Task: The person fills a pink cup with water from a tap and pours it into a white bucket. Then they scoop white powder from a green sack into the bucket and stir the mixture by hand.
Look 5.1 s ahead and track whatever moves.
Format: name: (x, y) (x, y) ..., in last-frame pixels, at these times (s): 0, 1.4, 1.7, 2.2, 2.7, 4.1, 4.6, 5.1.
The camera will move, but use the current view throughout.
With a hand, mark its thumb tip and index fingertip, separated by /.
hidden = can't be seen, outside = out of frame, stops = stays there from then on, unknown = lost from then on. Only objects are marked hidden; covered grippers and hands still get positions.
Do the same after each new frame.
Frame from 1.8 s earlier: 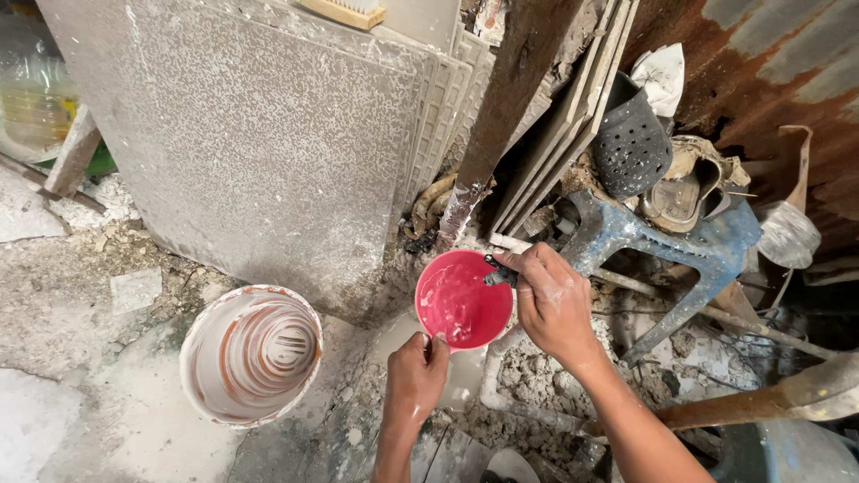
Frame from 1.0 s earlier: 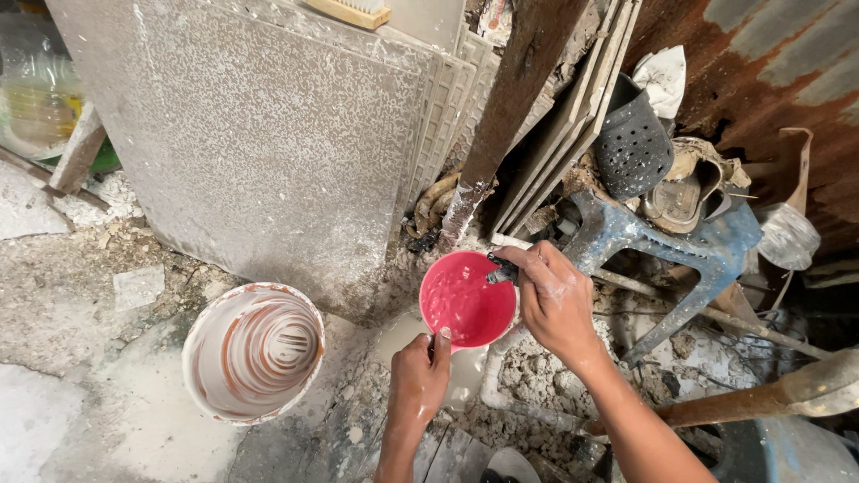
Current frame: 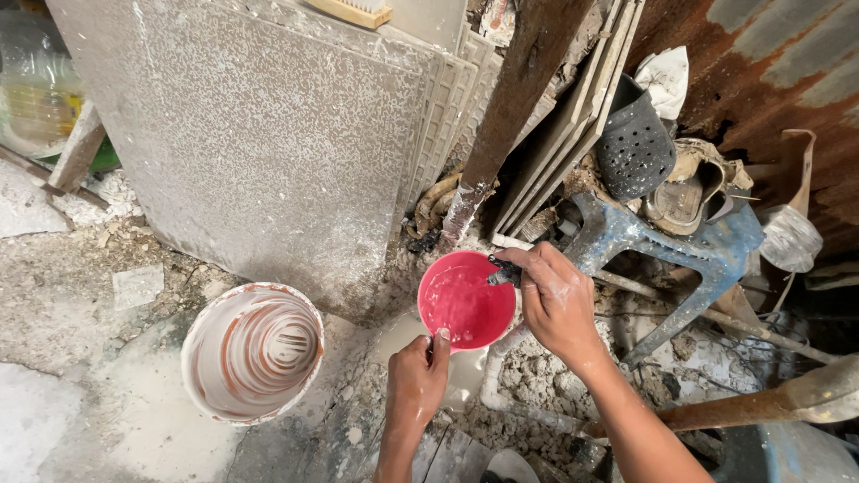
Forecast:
left hand: (442, 335)/(441, 345) (443, 339)/(444, 366) stops

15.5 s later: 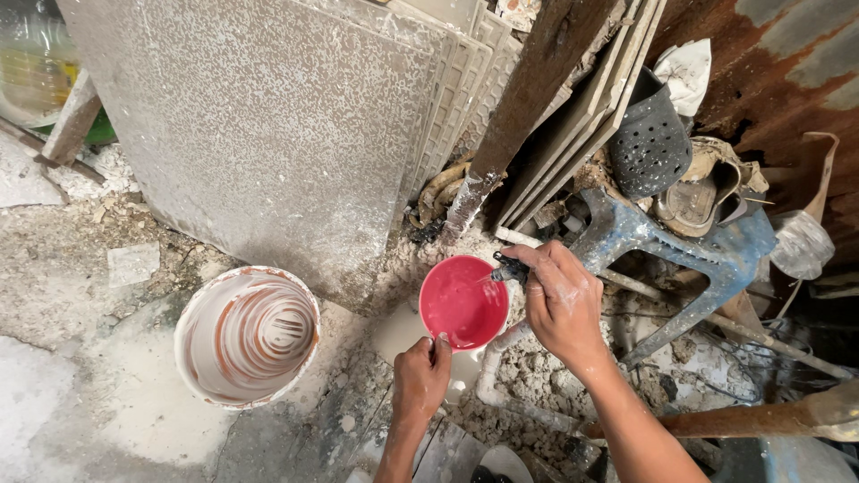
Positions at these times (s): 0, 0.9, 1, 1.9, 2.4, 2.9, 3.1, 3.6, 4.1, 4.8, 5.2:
pink plastic cup with handle: (463, 303) (464, 301) (460, 302) (277, 327) (229, 347) (233, 348) (233, 349) (206, 357) (202, 335) (430, 307) (467, 303)
left hand: (442, 339)/(444, 361) (441, 337)/(445, 359) (439, 337)/(440, 361) (273, 375)/(277, 399) (237, 388)/(242, 409) (250, 378)/(247, 398) (252, 377)/(248, 396) (248, 385)/(239, 397) (248, 382)/(230, 377) (408, 358)/(406, 368) (450, 353)/(437, 367)
right hand: (536, 267)/(512, 249) (541, 274)/(515, 280) (547, 277)/(527, 297) (370, 343)/(354, 341) (315, 355)/(314, 342) (319, 355)/(319, 339) (329, 351)/(330, 334) (353, 346)/(349, 337) (368, 346)/(363, 335) (541, 342)/(516, 310) (513, 280)/(519, 260)

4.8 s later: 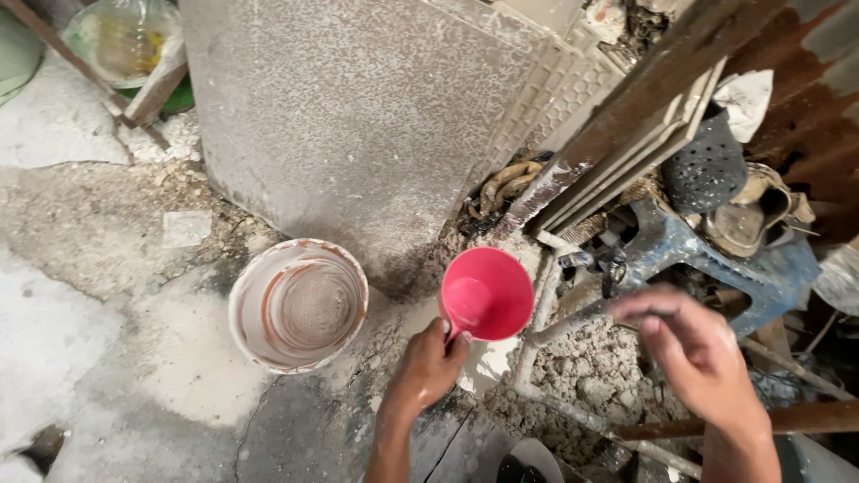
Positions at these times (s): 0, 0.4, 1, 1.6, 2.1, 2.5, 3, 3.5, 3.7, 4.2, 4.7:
pink plastic cup with handle: (486, 294) (526, 292) (533, 285) (533, 280) (526, 279) (526, 279) (522, 279) (517, 277) stops
left hand: (461, 340)/(456, 350) (506, 337)/(490, 350) (516, 331)/(504, 343) (516, 325)/(505, 337) (510, 326)/(500, 339) (509, 327)/(499, 339) (504, 326)/(499, 339) stops
right hand: (615, 327)/(592, 296) (585, 271)/(590, 252) (578, 253)/(599, 250) (612, 248)/(585, 231) (612, 252)/(586, 234) (611, 251)/(587, 233) (612, 252)/(589, 234) stops

